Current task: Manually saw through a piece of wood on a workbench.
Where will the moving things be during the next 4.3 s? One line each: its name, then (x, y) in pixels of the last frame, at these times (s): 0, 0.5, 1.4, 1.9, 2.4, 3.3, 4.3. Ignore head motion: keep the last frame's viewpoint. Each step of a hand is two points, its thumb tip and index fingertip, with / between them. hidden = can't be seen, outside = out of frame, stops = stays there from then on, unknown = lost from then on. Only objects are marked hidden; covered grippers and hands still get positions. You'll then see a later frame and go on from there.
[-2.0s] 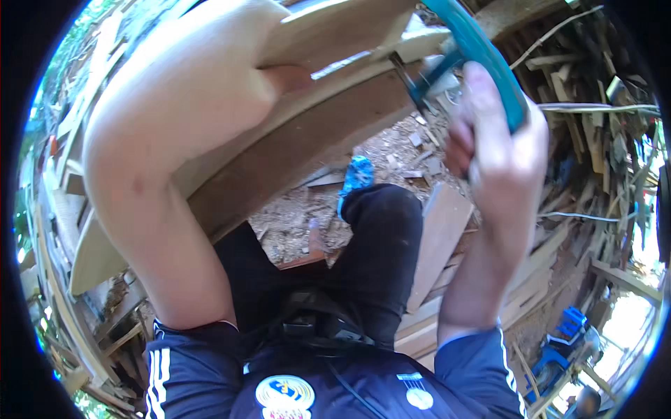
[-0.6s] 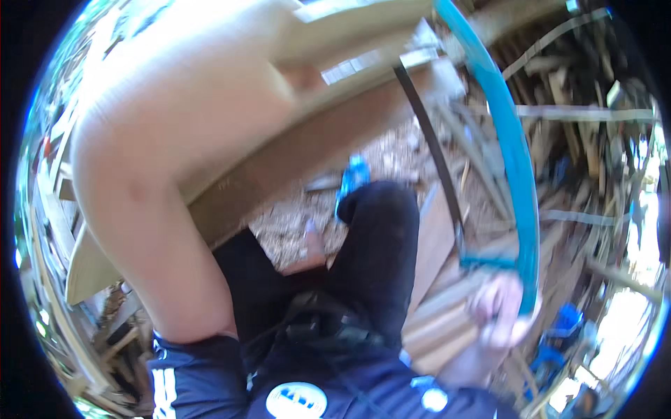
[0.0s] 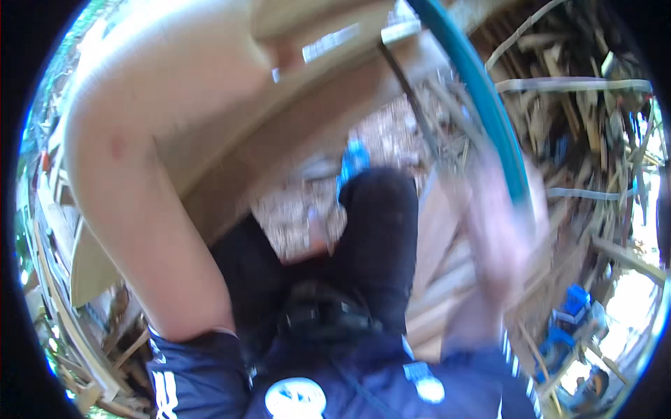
teal bow saw: (470, 73) (476, 99) (474, 183) (457, 186) (556, 325) (429, 184) hidden
curved slotted wooden board: (220, 126) (205, 157) (162, 159) (166, 166) (151, 154) (258, 113) (178, 109)
left hand: (288, 43)/(278, 7) (275, 56)/(250, 18) (291, 59)/(260, 30) (273, 87)/(223, 78) (261, 66)/(202, 39) (401, 135)/(397, 69) (220, 63)/(207, 24)
right hand: (480, 166)/(487, 148) (480, 189)/(482, 171) (467, 300)/(458, 305) (450, 272)/(438, 281) (546, 361)/(520, 352) (415, 260)/(404, 250) (555, 345)/(580, 323)

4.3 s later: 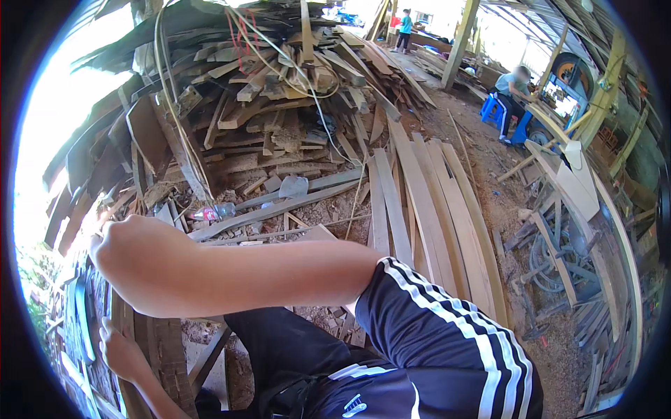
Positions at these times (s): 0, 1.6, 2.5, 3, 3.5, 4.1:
teal bow saw: hidden (69, 266) (77, 277) (81, 282) (178, 255) (176, 293)
curved slotted wooden board: (124, 361) (121, 376) (126, 377) (123, 368) (119, 375) (133, 404)
left hand: (118, 333)/(101, 322) (112, 317)/(94, 314) (115, 315)/(95, 314) (118, 309)/(100, 327) (116, 316)/(95, 329) (123, 366)/(97, 374)

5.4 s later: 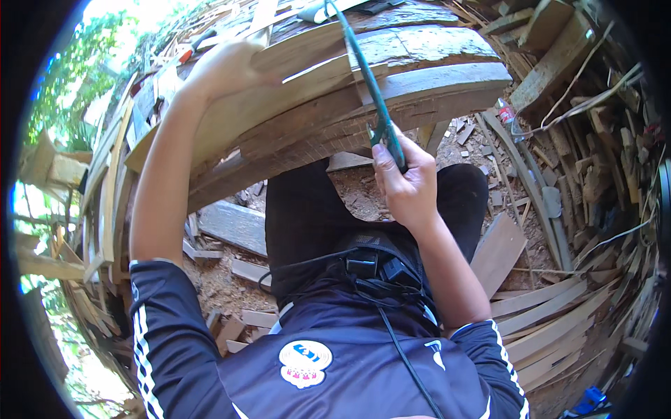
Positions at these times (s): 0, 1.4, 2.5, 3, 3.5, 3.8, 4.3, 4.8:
teal bow saw: (365, 75) (450, 78) (366, 96) (369, 75) (414, 63) (417, 62) (408, 47) (430, 80)
curved slotted wooden board: (241, 107) (273, 103) (220, 148) (262, 170) (259, 107) (262, 103) (253, 119) (268, 95)
left hand: (284, 82)/(268, 53) (368, 28)/(341, 11) (306, 78)/(308, 49) (337, 119)/(324, 90) (375, 79)/(393, 34) (374, 75)/(378, 26) (371, 69)/(375, 43) (380, 77)/(387, 37)
right hand: (375, 151)/(378, 122) (436, 192)/(438, 207) (378, 164)/(381, 188) (387, 155)/(389, 172) (416, 146)/(414, 172) (423, 133)/(422, 160) (418, 127)/(416, 150) (427, 140)/(423, 161)

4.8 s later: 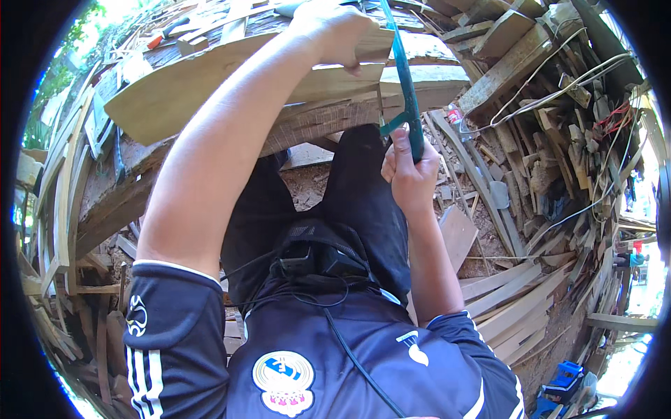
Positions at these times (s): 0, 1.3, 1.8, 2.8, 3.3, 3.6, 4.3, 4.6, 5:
teal bow saw: (404, 73) (461, 186) (458, 196) (450, 182) (437, 205) (443, 195) (450, 213) (458, 195) (463, 204)
curved slotted wooden board: (241, 82) (342, 174) (334, 161) (331, 160) (320, 163) (315, 160) (324, 162) (346, 171) (366, 181)
left hand: (353, 70)/(362, 35) (434, 195)/(436, 178) (430, 177)/(428, 157) (420, 175)/(421, 157) (405, 170)/(410, 154) (410, 171)/(410, 149) (397, 154)/(400, 139) (400, 165)/(405, 149) (413, 185)/(418, 164)
right hand: (399, 126)/(393, 145) (439, 243)/(426, 255) (453, 232)/(443, 250) (442, 202)/(430, 212) (430, 233)/(420, 238) (436, 238)/(429, 256) (447, 269)/(450, 268) (447, 241)/(463, 225) (436, 259)/(458, 239)

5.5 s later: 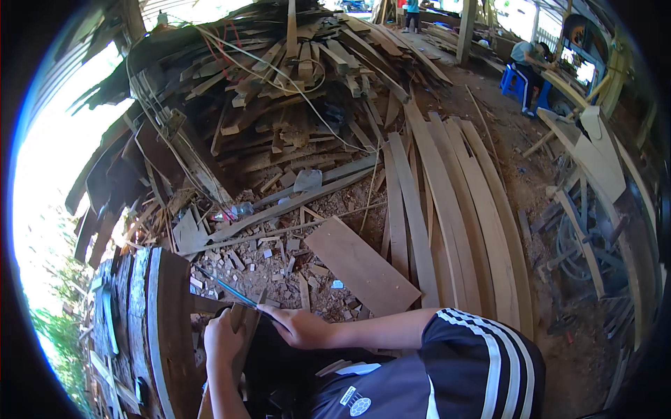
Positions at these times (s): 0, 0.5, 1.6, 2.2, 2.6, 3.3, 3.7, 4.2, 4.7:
teal bow saw: (236, 294) (234, 295) (229, 301) (221, 290) (238, 309) (246, 300) (246, 320) (250, 315) (252, 310)
curved slotted wooden board: (229, 367) (214, 372) (220, 374) (224, 377) (220, 376) (219, 383) (223, 374) (224, 369) (226, 366)
left hand: (244, 326)/(231, 318) (240, 333)/(240, 312) (257, 348)/(246, 326) (227, 347)/(227, 349) (224, 349)/(216, 345) (233, 339)/(219, 334) (226, 351)/(214, 346) (227, 346)/(213, 341) (231, 342)/(216, 338)
right hand: (277, 327)/(263, 303) (281, 332)/(265, 308) (286, 341)/(267, 318) (258, 325)/(244, 300) (259, 334)/(266, 330) (270, 310)/(285, 319) (281, 346)/(287, 346) (295, 343)/(298, 342) (299, 339)/(300, 337)

